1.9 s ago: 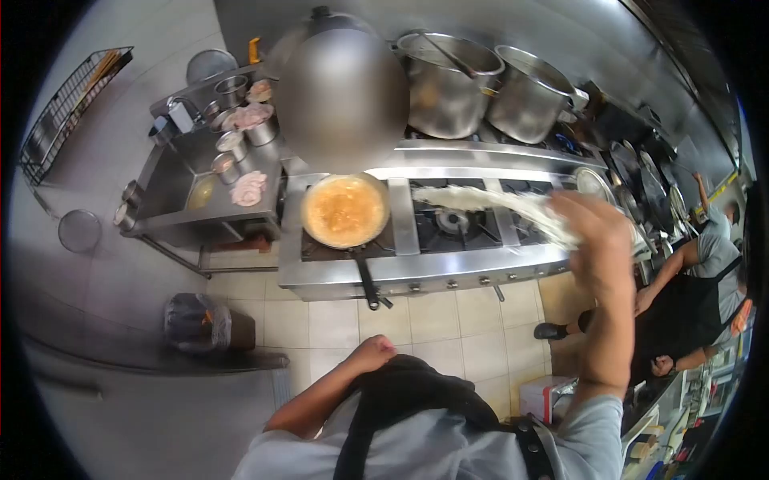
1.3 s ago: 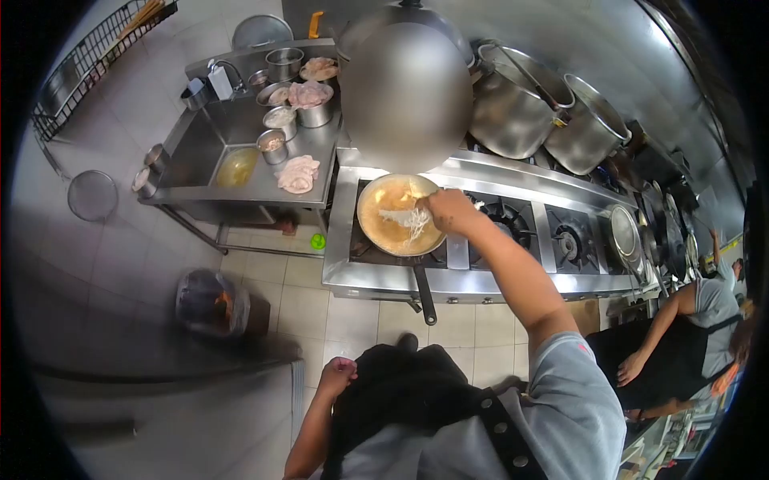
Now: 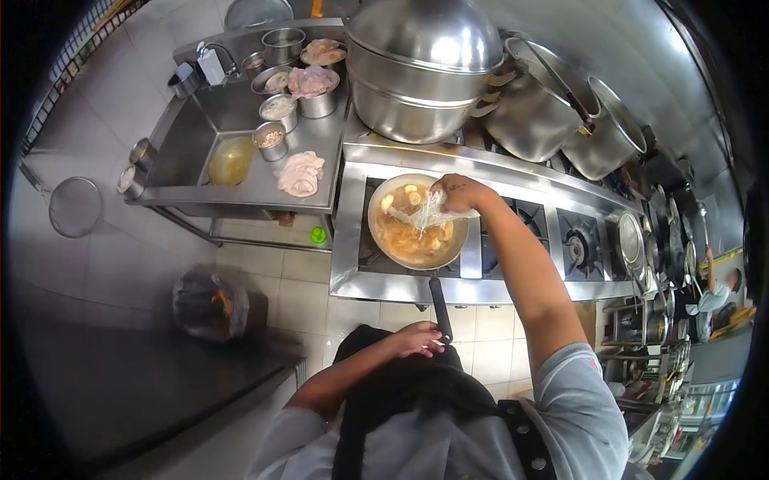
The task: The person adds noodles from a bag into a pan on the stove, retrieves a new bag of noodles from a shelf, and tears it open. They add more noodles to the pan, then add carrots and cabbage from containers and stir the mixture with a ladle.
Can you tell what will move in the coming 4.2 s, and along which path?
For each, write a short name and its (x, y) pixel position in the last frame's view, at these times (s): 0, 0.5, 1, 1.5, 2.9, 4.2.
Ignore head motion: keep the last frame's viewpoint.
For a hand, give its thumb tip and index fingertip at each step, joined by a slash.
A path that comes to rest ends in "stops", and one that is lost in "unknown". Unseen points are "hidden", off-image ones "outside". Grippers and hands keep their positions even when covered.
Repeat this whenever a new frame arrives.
bunch of thick white noodles: (427, 214) (424, 209) (419, 214) (417, 205) (414, 223) (414, 218)
left hand: (440, 331)/(444, 331) (436, 334)/(442, 332) (437, 334)/(443, 332) (437, 334)/(443, 332) (434, 334)/(442, 331) (361, 334)/(363, 328)
right hand: (445, 210)/(434, 192) (440, 191)/(435, 174) (432, 197)/(425, 182) (443, 186)/(429, 177) (422, 209)/(413, 197) (433, 203)/(417, 198)

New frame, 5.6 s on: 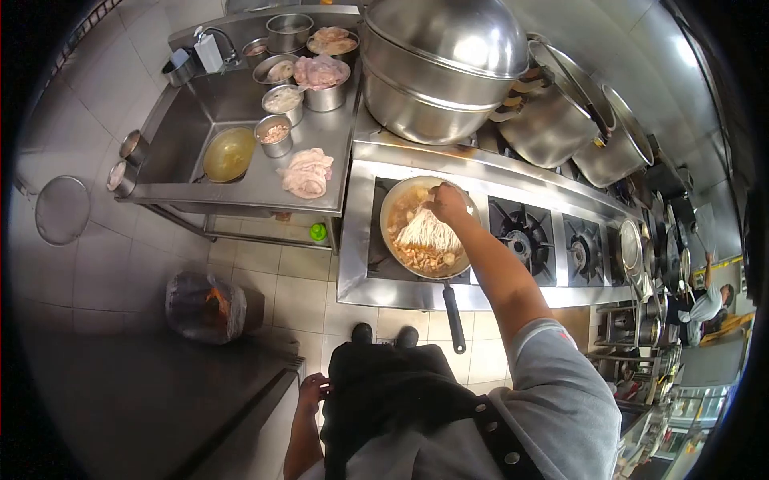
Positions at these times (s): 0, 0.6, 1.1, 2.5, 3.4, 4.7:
left hand: (324, 375)/(321, 377) (340, 376)/(338, 375) (514, 354)/(511, 348) unknown
right hand: (425, 203)/(432, 195) (532, 225)/(548, 211) (596, 405)/(599, 402) unknown

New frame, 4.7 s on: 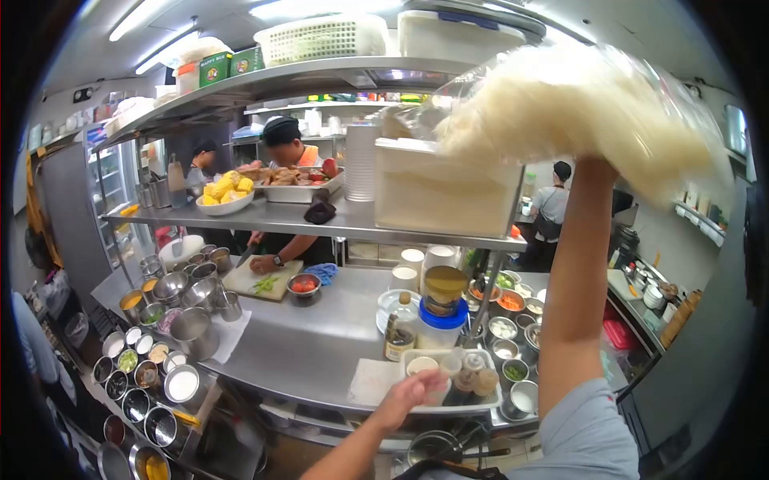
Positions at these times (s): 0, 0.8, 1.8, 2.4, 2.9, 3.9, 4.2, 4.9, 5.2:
clear noodle bag with green label: (577, 114) (561, 406) (648, 451) (682, 389) (692, 350) (673, 373) (657, 361) (607, 361) (609, 353)
left hand: (418, 381)/(436, 368) (574, 364)/(587, 354) (648, 456)/(656, 440) (686, 379)/(686, 374) (694, 369)/(687, 369) (698, 340)/(694, 345) (681, 341)/(674, 340) (645, 348)/(645, 351) (653, 337)/(651, 339)
right hand: (634, 102)/(603, 68) (645, 406)/(627, 395) (671, 437)/(668, 437) (691, 378)/(689, 383) (699, 369)/(702, 368) (709, 310)/(706, 324) (703, 297)/(697, 310) (665, 335)/(667, 328) (654, 339)/(650, 335)

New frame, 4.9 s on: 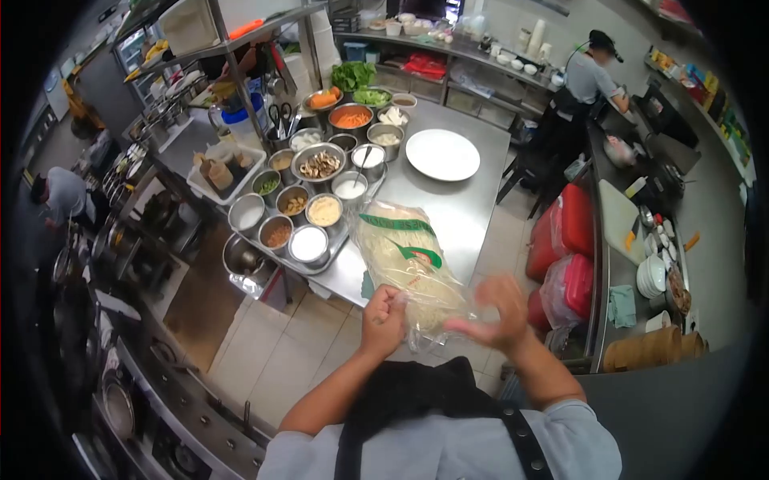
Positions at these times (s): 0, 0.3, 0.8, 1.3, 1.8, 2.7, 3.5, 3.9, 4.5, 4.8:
clear noodle bag with green label: (408, 266) (459, 261) (451, 258) (458, 258) (462, 257) (473, 246) (437, 234) (477, 222) (497, 403) (426, 478)
sheet of thin dried noodles: hidden hidden hidden hidden hidden (458, 226) (418, 217) (440, 203) (468, 401) outside
left hand: (404, 292)/(404, 298) (440, 291)/(439, 292) (431, 284)/(433, 280) (448, 258)/(451, 264) (468, 260)/(469, 265) (430, 222)/(427, 233) (386, 209)/(365, 196) (445, 185)/(433, 187) outside/(407, 478) outside
right hand: (451, 317)/(482, 312) (479, 309)/(472, 290) (482, 277)/(469, 259) (490, 284)/(472, 263) (505, 258)/(493, 248) (490, 190)/(486, 187) (429, 196)/(424, 187) (458, 173)/(435, 173) (483, 335)/(453, 330) outside

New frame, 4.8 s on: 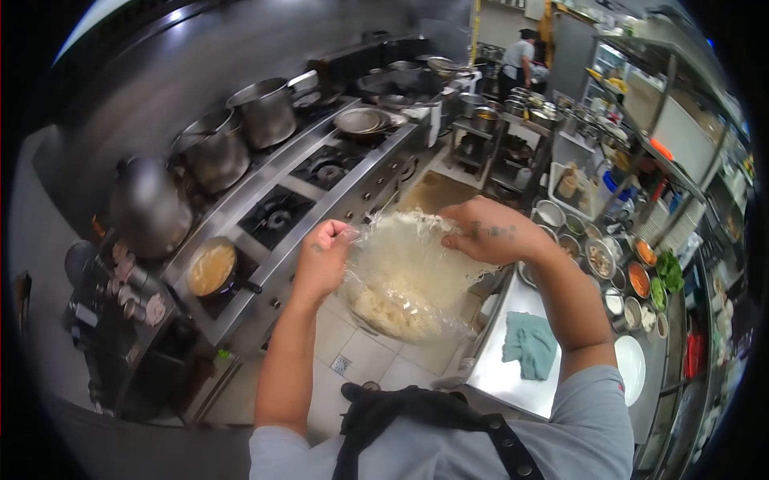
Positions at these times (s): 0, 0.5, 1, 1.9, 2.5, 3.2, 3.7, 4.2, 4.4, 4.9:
clear noodle bag with green label: (402, 300) (304, 303) (294, 335) (243, 367) (222, 340) (223, 353) (233, 361) (241, 370) (245, 375) (240, 362)
sheet of thin dried noodles: (415, 254) (322, 247) (292, 215) (206, 251) (203, 256) (195, 265) (198, 264) (202, 273) (201, 274) (213, 273)
left hand: (354, 230)/(355, 235) (275, 275)/(277, 276) (262, 338)/(264, 339) (230, 391)/(234, 393) (212, 369)/(217, 373) (214, 384)/(219, 385) (218, 400)/(223, 399) (226, 409)/(228, 405) (233, 413)/(235, 409) (225, 399)/(229, 396)
right hand: (448, 237)/(444, 223) (335, 225)/(339, 214) (306, 187)/(305, 180) (198, 232)/(199, 228) (196, 241)/(196, 241) (197, 255)/(194, 253) (198, 253)/(197, 252) (206, 265)/(203, 265) (205, 264)/(198, 262) (202, 242)/(201, 243)

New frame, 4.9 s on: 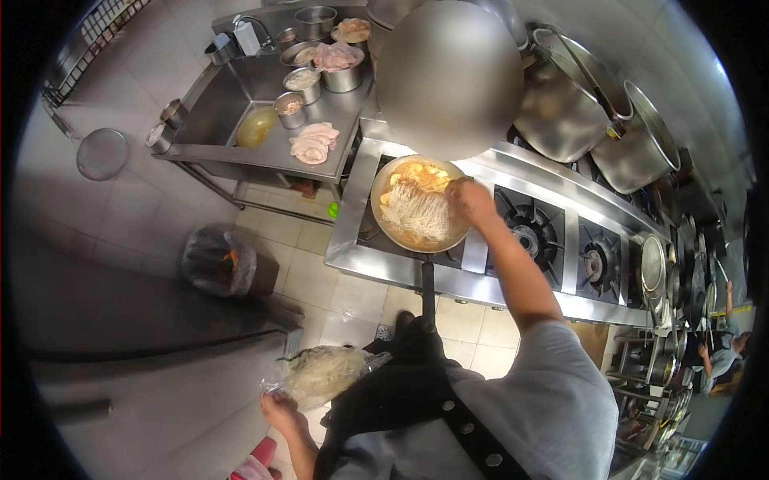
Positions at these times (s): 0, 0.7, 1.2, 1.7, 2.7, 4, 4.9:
clear noodle bag with green label: (322, 374) (330, 376) (320, 409) (326, 426) (326, 416) (361, 427) (497, 459)
left hand: (267, 390)/(274, 393) (287, 372)/(292, 380) (289, 385)/(292, 389) (312, 430)/(314, 432) (345, 451)/(342, 449) (345, 433)/(344, 435) (505, 460)/(501, 460)
right hand: (453, 198)/(451, 195) (340, 385)/(331, 374) (341, 430)/(344, 426) (352, 422)/(356, 416) (351, 420)/(353, 415) (377, 419)/(379, 414) (489, 449)/(486, 444)

